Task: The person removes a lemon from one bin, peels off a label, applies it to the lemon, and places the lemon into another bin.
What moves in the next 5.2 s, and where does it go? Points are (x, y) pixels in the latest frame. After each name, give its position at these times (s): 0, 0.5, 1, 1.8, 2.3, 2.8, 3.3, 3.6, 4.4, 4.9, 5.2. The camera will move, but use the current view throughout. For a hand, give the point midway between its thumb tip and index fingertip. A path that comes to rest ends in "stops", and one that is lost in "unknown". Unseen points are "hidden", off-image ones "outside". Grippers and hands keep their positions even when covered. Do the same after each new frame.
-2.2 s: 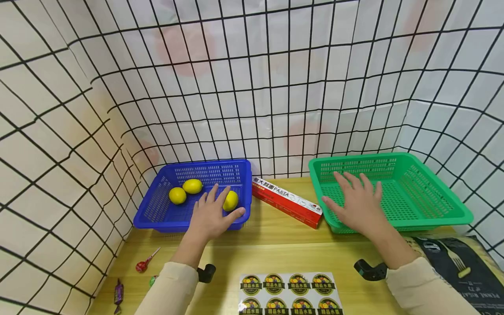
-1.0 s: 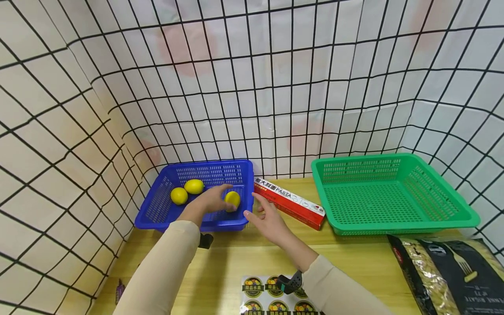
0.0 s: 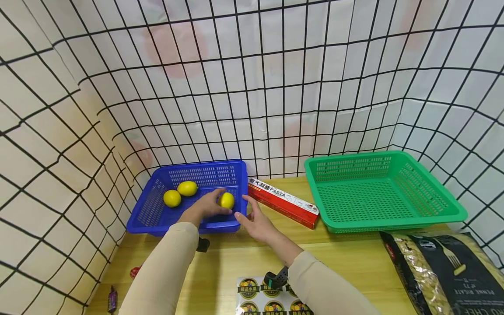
yellow lemon: (227, 201) (227, 202) (225, 202) (215, 197) (266, 244) (282, 234) (276, 233) stops
white sheet of round labels: (282, 300) (282, 300) (282, 300) (282, 300) (287, 300) (285, 299) (268, 291) (268, 290) stops
round black and gold label: (320, 285) (320, 285) (320, 285) (320, 285) (320, 285) (317, 282) (299, 276) (299, 274) (297, 266) (287, 253) (284, 243)
left hand: (231, 199) (232, 200) (230, 199) (222, 196) (273, 241) (287, 230) (283, 231) (290, 271) (294, 277) (285, 258) (282, 247)
right hand: (243, 204) (242, 203) (242, 203) (249, 228) (305, 270) (316, 279) (301, 273) (301, 271) (300, 260) (295, 247) (294, 239)

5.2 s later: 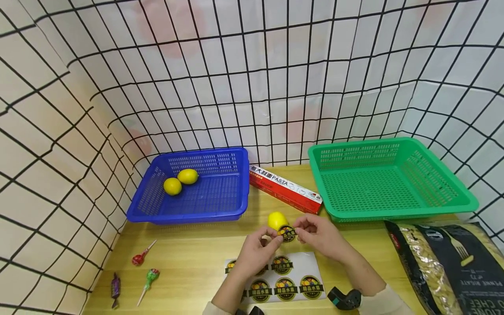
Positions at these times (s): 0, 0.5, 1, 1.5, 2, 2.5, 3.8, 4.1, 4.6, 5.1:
round black and gold label: (287, 234) (277, 215) (277, 216) (277, 217) (277, 218) (277, 219) (281, 218) (287, 218) (285, 222) (274, 227)
left hand: (285, 238) (274, 215) (273, 217) (272, 218) (273, 219) (273, 220) (277, 213) (282, 213) (281, 214) (283, 218)
right hand: (297, 229) (289, 211) (287, 212) (287, 213) (287, 213) (286, 213) (283, 210) (282, 208) (289, 204) (281, 213)

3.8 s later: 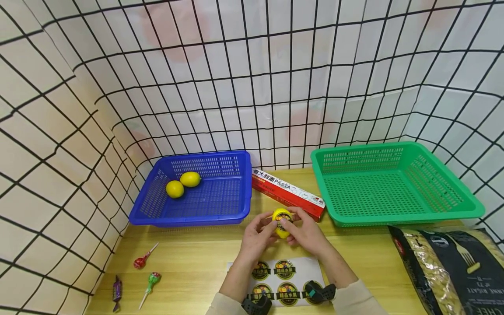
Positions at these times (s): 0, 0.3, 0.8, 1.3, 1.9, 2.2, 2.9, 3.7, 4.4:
yellow lemon: (282, 222) (288, 221) (286, 223) (275, 230) (277, 233) (278, 232) (273, 230) (274, 229) (274, 233)
round black and gold label: (283, 222) (290, 222) (288, 226) (276, 231) (277, 235) (279, 233) (275, 231) (277, 228) (278, 235)
left hand: (279, 216) (284, 217) (283, 218) (286, 222) (277, 226) (277, 224) (276, 223) (280, 226) (282, 230)
right hand: (285, 214) (285, 212) (291, 207) (283, 217) (282, 215) (283, 214) (270, 229) (277, 228) (293, 227)

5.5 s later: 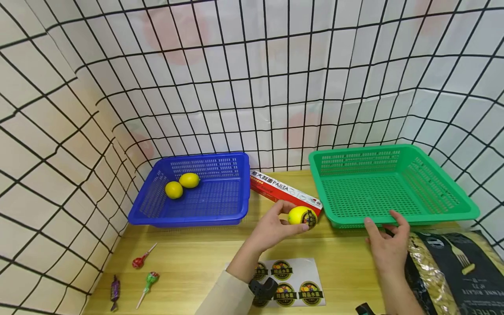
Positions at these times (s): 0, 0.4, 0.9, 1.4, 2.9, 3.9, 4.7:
yellow lemon: (302, 218) (325, 201) (347, 200) (353, 203) (344, 183) stops
round black and gold label: (310, 219) (334, 203) (355, 203) (360, 206) hidden hidden hidden
left hand: (306, 217) (330, 199) (355, 200) (361, 202) (273, 231) (187, 187) (178, 181)
right hand: (381, 214) (381, 214) (381, 215) (382, 215) (364, 217) (246, 201) (241, 200)

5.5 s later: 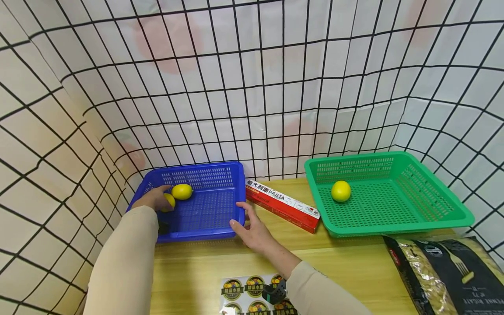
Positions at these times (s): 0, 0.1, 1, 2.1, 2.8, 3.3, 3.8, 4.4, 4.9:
yellow lemon: (168, 202) (168, 202) (166, 202) (190, 213) (240, 272) (264, 269) (282, 250) (289, 248) (289, 248)
left hand: (175, 197) (174, 198) (174, 200) (200, 211) (251, 274) (270, 269) (286, 248) (273, 269) (275, 283)
right hand: (237, 212) (237, 212) (238, 212) (237, 211) (263, 245) (283, 276) (285, 282) stops

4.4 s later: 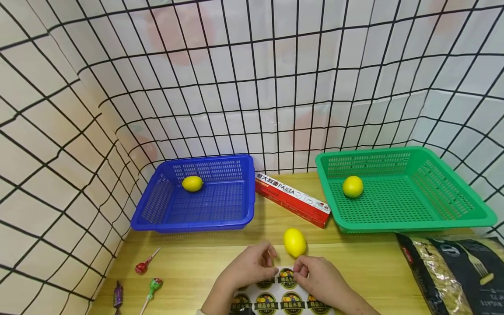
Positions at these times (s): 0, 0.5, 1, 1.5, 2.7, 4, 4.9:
yellow lemon: (295, 242) (295, 242) (295, 242) (295, 242) (295, 242) (306, 245) (313, 246)
round black and gold label: (288, 278) (288, 279) (289, 263) (295, 242) (300, 238) (307, 243) (316, 249)
left hand: (281, 263) (283, 277) (286, 258) (293, 234) (299, 228) (305, 238) (313, 241)
right hand: (296, 274) (296, 275) (299, 265) (305, 245) (310, 238) (319, 231) (320, 228)

